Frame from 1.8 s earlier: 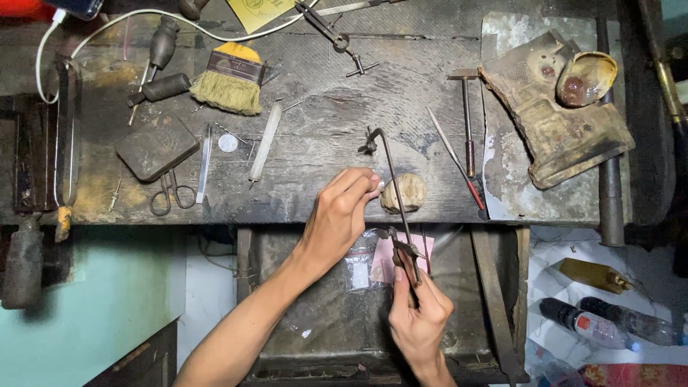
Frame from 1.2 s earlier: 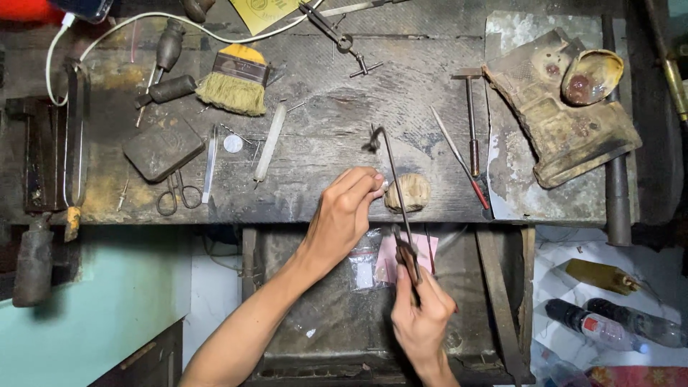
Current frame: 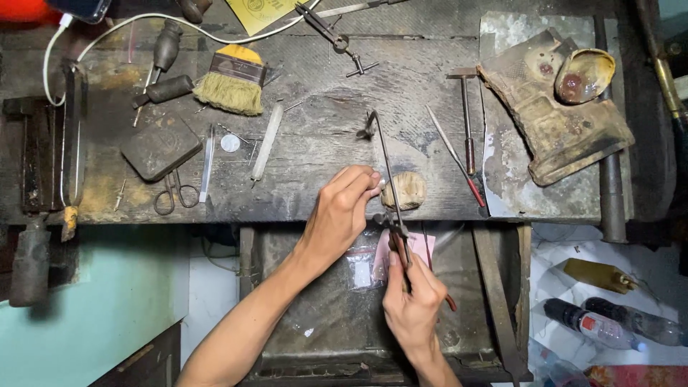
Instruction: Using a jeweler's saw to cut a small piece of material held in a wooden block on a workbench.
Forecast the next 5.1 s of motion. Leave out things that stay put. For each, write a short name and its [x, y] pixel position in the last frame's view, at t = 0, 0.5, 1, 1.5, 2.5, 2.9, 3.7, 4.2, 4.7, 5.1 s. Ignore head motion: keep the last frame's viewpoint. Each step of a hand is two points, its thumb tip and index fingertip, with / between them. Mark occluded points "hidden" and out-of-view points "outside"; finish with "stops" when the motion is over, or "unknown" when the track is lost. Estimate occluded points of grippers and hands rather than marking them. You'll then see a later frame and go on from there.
jeweler's saw: [397, 202] [401, 213] [404, 205] [401, 204] [400, 216] [401, 214] [399, 206] [403, 207] [400, 203] [400, 200]
right hand: [395, 257]/[393, 240] [399, 272]/[400, 255] [402, 262]/[400, 246] [397, 260]/[398, 242] [402, 278]/[402, 259] [403, 276]/[405, 253] [398, 266]/[398, 252] [403, 268]/[402, 250] [400, 262]/[398, 244] [399, 259]/[395, 259]

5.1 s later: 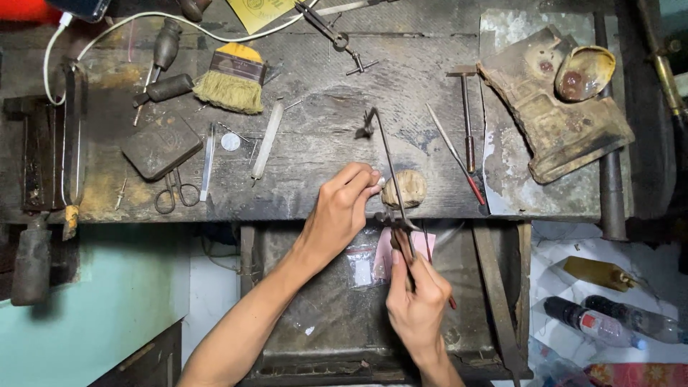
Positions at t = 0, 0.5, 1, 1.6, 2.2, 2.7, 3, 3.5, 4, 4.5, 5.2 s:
jeweler's saw: [399, 198] [403, 220] [398, 202] [404, 206] [398, 201] [400, 214] [399, 208] [402, 218] [406, 216] [402, 206] [398, 204]
right hand: [398, 257]/[395, 257] [401, 281]/[403, 262] [396, 260]/[394, 243] [403, 265]/[402, 246] [399, 257]/[398, 239] [400, 276]/[400, 257] [398, 266]/[396, 253] [400, 275]/[400, 261] [403, 275]/[402, 259] [401, 264]/[401, 246] [398, 262]/[396, 246]

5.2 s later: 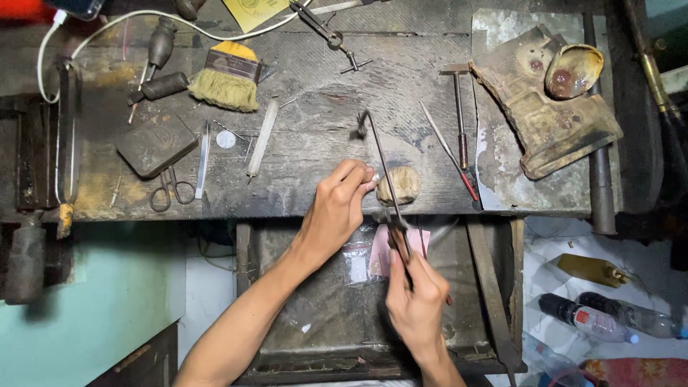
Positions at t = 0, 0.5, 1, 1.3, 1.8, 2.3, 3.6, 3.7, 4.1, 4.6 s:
jeweler's saw: [394, 200] [400, 210] [397, 206] [394, 199] [400, 219] [434, 196] stops
small silver ring: [375, 178] [376, 177] [375, 178] [374, 178] [373, 178] [376, 196] [378, 231] stops
left hand: [365, 180]/[369, 185] [364, 181]/[368, 187] [364, 180]/[368, 188] [362, 181]/[364, 191] [362, 180]/[363, 190] [379, 203]/[375, 188] [383, 227]/[379, 219] [382, 227]/[381, 219] stops
right hand: [395, 258]/[393, 242] [401, 269]/[401, 249] [400, 264]/[401, 242] [395, 259]/[396, 238] [402, 281]/[406, 261] [472, 222]/[480, 202] [395, 231]/[393, 223] stops

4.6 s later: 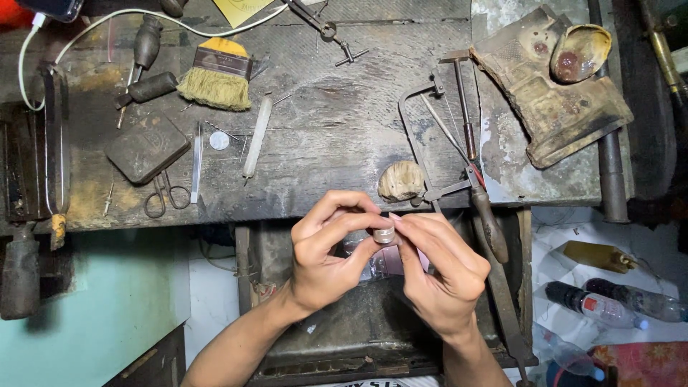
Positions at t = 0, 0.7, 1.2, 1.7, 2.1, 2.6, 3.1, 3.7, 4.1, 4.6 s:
jeweler's saw: [434, 193] [434, 193] [434, 193] [434, 193] [434, 193] [434, 193] [438, 191] [443, 196] [438, 200] [400, 199]
small silver ring: [384, 234] [383, 232] [382, 232] [382, 224] [389, 223] [389, 216] [386, 214] [379, 179] stops
left hand: [386, 228]/[387, 220] [389, 226]/[387, 219] [386, 227]/[385, 219] [384, 224]/[385, 215] [393, 222]/[395, 212] [396, 222]/[396, 209] [395, 219]/[396, 202] [377, 188]/[378, 173] stops
right hand: [398, 231]/[395, 223] [404, 230]/[398, 221] [401, 231]/[402, 221] [404, 224]/[405, 212] [407, 223]/[406, 213] [456, 229]/[459, 233] [502, 216]/[508, 211] [483, 229]/[497, 209] [416, 277]/[430, 248] [406, 256]/[406, 244]

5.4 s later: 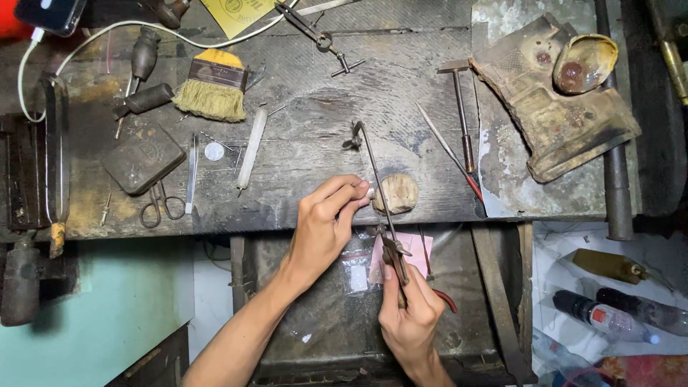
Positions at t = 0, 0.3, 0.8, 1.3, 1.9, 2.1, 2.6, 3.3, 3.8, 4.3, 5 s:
jeweler's saw: [387, 213] [385, 212] [388, 215] [392, 234] [389, 218] [390, 218] [409, 212] [412, 224] [404, 221] [397, 218] [402, 230]
right hand: [390, 270]/[387, 259] [388, 271]/[389, 256] [388, 278]/[385, 268] [392, 299]/[398, 283] [383, 280]/[384, 263] [385, 276]/[385, 260] [394, 274]/[395, 252] [392, 292]/[396, 267] [389, 281]/[394, 260] [387, 279]/[390, 256] [399, 293]/[401, 273]

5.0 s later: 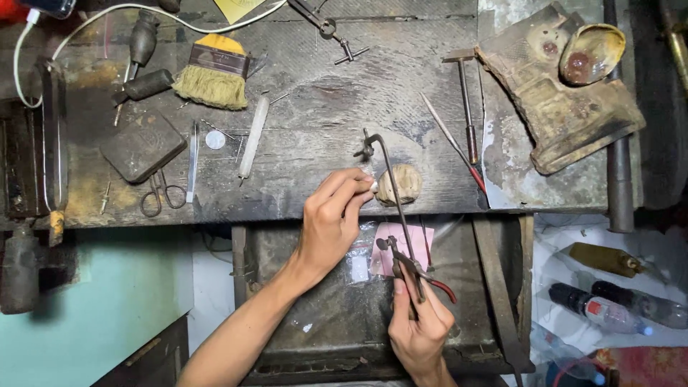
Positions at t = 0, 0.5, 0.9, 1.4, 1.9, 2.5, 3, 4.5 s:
jeweler's saw: [403, 220] [404, 202] [397, 199] [399, 196] [423, 195] [412, 200] [386, 217] [409, 193]
small silver ring: [374, 186] [371, 186] [371, 184] [371, 185] [357, 172] [363, 171] [363, 171] [374, 174]
white wax candle: [254, 137] [254, 137] [254, 137] [254, 137] [254, 137] [291, 143] [325, 178] [235, 136]
left hand: [365, 189]/[368, 189] [365, 187]/[370, 185] [368, 190]/[368, 184] [368, 189]/[369, 183] [338, 191]/[369, 165] [284, 161]/[283, 158] [313, 187]/[322, 190] [369, 177]/[372, 169]
right hand: [400, 283]/[402, 264] [400, 264]/[403, 244] [396, 261]/[396, 243] [398, 257]/[399, 237] [414, 263]/[422, 242] [394, 272]/[406, 250] [388, 285]/[396, 265] [400, 255]/[403, 233]

